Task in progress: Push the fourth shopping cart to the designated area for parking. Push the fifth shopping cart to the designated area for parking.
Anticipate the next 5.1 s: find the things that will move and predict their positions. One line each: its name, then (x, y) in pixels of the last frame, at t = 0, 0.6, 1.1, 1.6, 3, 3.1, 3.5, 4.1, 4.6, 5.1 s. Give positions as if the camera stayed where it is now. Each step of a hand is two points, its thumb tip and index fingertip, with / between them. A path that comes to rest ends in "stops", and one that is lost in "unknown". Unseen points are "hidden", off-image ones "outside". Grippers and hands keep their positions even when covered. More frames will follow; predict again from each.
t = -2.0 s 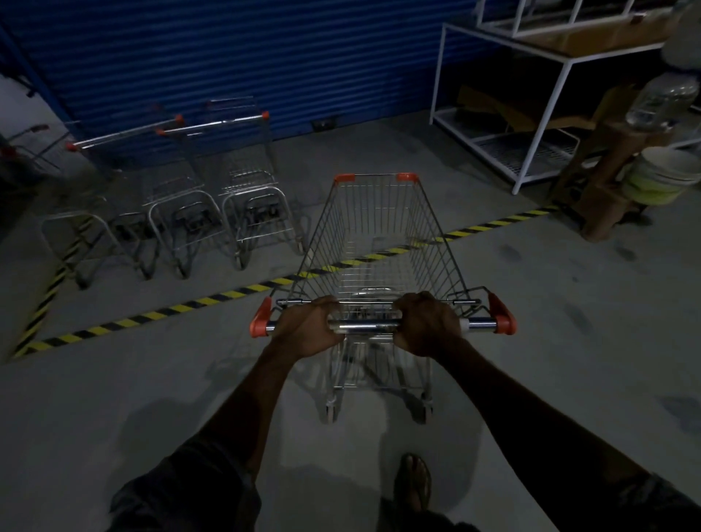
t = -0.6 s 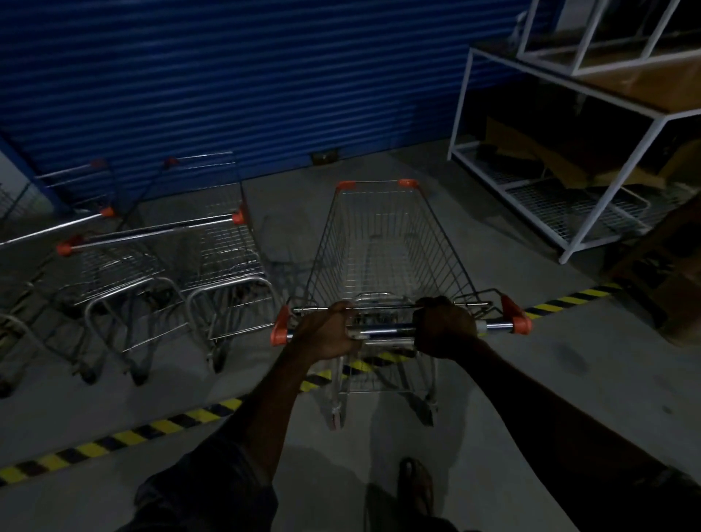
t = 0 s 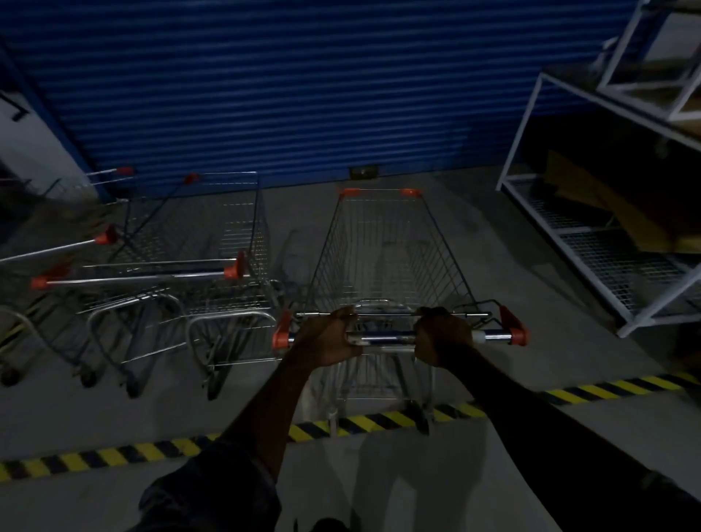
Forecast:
wire shopping cart with orange corners and white handle label: (388, 274) (346, 207) (334, 195) (351, 191) (281, 311) (281, 311) hidden hidden hidden hidden
left hand: (365, 357)/(352, 321) (340, 281)/(336, 256) (337, 262)/(337, 241) (322, 285)/(320, 248) outside outside outside unknown
right hand: (418, 352)/(421, 334) (394, 264)/(392, 258) (388, 249)/(384, 245) (390, 251)/(391, 251) (120, 506)/(111, 490) outside outside unknown

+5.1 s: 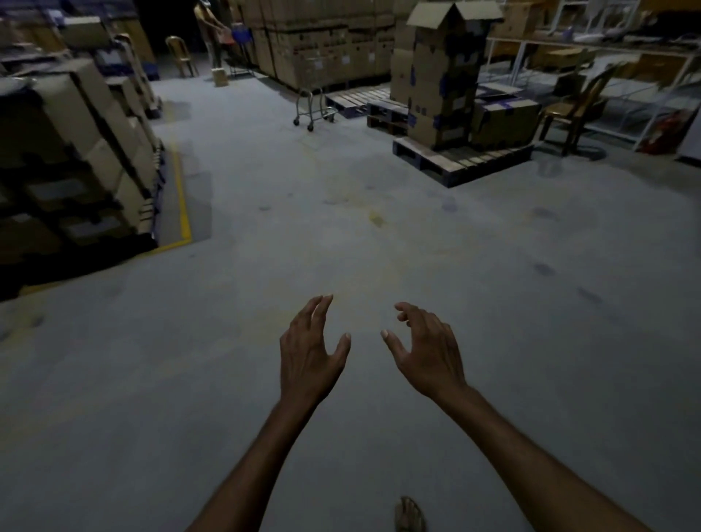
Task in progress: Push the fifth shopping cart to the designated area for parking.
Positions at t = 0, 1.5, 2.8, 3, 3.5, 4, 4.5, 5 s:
left hand: (346, 331)/(326, 292) (291, 143)/(282, 128) (278, 77)/(278, 72) (284, 76)/(282, 71) (286, 63)/(284, 62) (276, 46)/(275, 42) (284, 53)/(282, 46) (286, 42)/(284, 39)
right hand: (384, 327)/(397, 303) (297, 131)/(302, 125) (283, 73)/(285, 73) (290, 73)/(292, 71) (288, 54)/(288, 53) (284, 58)/(286, 59) (288, 49)/(289, 46) (291, 48)/(292, 47)

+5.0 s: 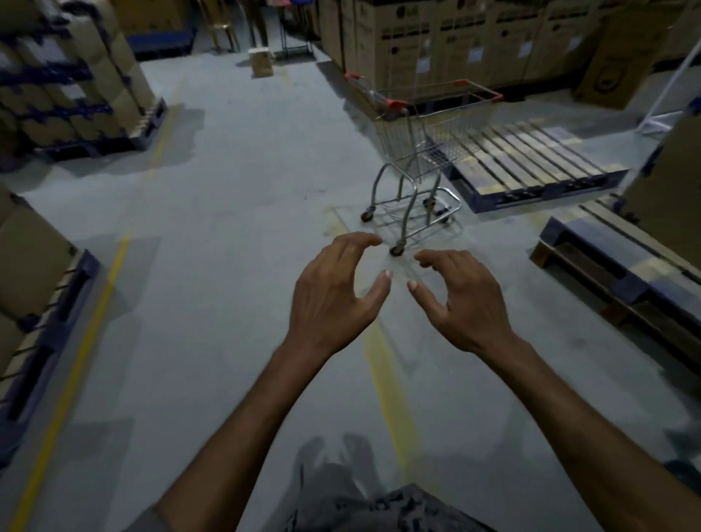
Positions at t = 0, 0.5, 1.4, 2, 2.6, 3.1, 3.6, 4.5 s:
wire shopping cart with orange corners and chrome handle: (427, 140) (427, 140) (427, 140) (427, 140) (445, 142) (446, 142) (446, 144) (438, 162)
left hand: (383, 265)/(375, 236) (346, 147)/(342, 112) (358, 84)/(357, 61) (356, 84)/(364, 63) (364, 96)/(371, 90) (365, 94)/(365, 91) (364, 93)/(364, 93) (347, 110)/(347, 106)
right hand: (412, 278)/(418, 256) (364, 161)/(370, 131) (372, 86)/(377, 57) (356, 87)/(375, 64) (357, 94)/(380, 71) (353, 88)/(378, 75) (371, 107)/(377, 104) (358, 123)/(359, 119)

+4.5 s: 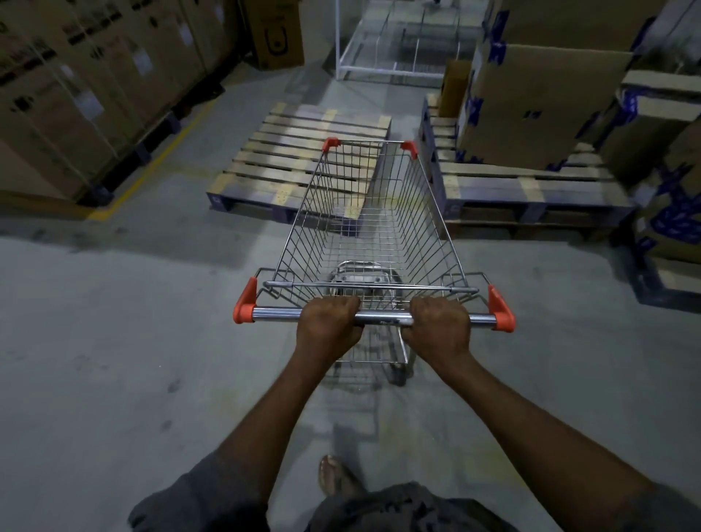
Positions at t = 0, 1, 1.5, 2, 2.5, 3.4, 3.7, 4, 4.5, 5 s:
wire shopping cart with orange corners and chrome handle: (369, 236) (464, 305) (542, 365) (681, 475) outside outside outside outside outside outside
left hand: (353, 321)/(349, 316) (430, 442)/(425, 423) (502, 527)/(501, 505) outside outside outside outside outside outside unknown
right hand: (414, 327)/(420, 321) (485, 485)/(501, 484) outside outside outside outside outside outside unknown

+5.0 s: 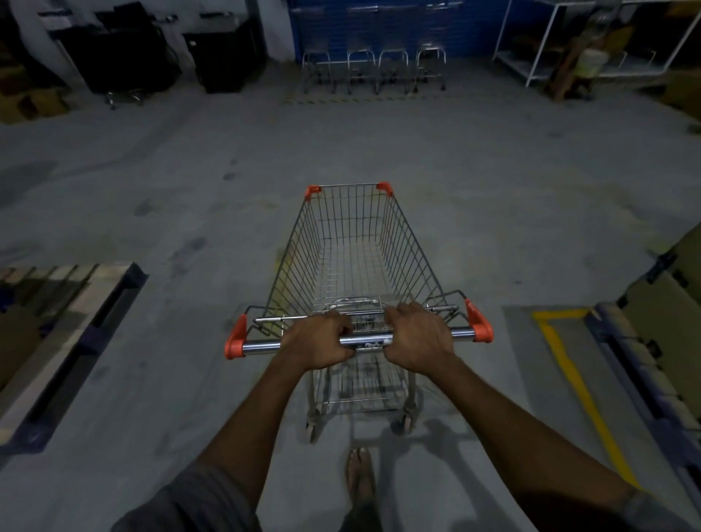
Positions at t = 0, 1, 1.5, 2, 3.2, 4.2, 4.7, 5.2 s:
wire shopping cart with orange corners and chrome handle: (353, 270) (391, 157) (413, 121) (416, 95) (431, 54) (438, 35) (446, 28) (450, 22)
left hand: (355, 351)/(349, 334) (400, 203)/(392, 200) (418, 155)/(413, 154) (418, 129)/(418, 123) (432, 74)/(430, 76) (434, 54)/(431, 55) (444, 42)/(441, 45) (448, 36)/(446, 38)
right hand: (385, 345)/(391, 325) (422, 199)/(430, 201) (435, 155)/(440, 157) (433, 125)/(437, 124) (443, 73)/(444, 77) (443, 45)/(446, 52) (451, 40)/(455, 42) (457, 36)/(459, 36)

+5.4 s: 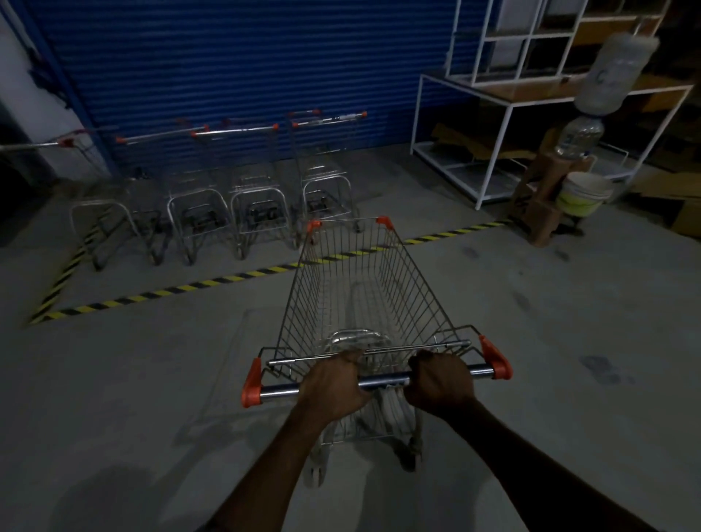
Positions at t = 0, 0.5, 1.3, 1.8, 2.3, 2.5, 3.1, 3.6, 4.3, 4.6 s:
wire shopping cart with orange corners and chrome handle: (359, 305) (366, 236) (397, 165) (407, 139) (422, 124) (428, 118) (430, 108) (424, 101) (418, 97) (415, 97)
left hand: (373, 390)/(363, 364) (363, 284)/(359, 280) (385, 195)/(377, 199) (401, 165)/(400, 165) (421, 147)/(416, 148) (428, 141)/(422, 138) (433, 127)/(429, 130) (431, 120)/(428, 120) (417, 115)/(413, 115) (412, 115)/(410, 117)
right hand: (410, 384)/(421, 379) (391, 287)/(399, 287) (406, 199)/(412, 200) (414, 164)/(419, 166) (433, 145)/(439, 148) (439, 141)/(442, 142) (443, 126)/(445, 128) (441, 116)/(443, 119) (434, 110)/(434, 114) (431, 112)/(433, 116)

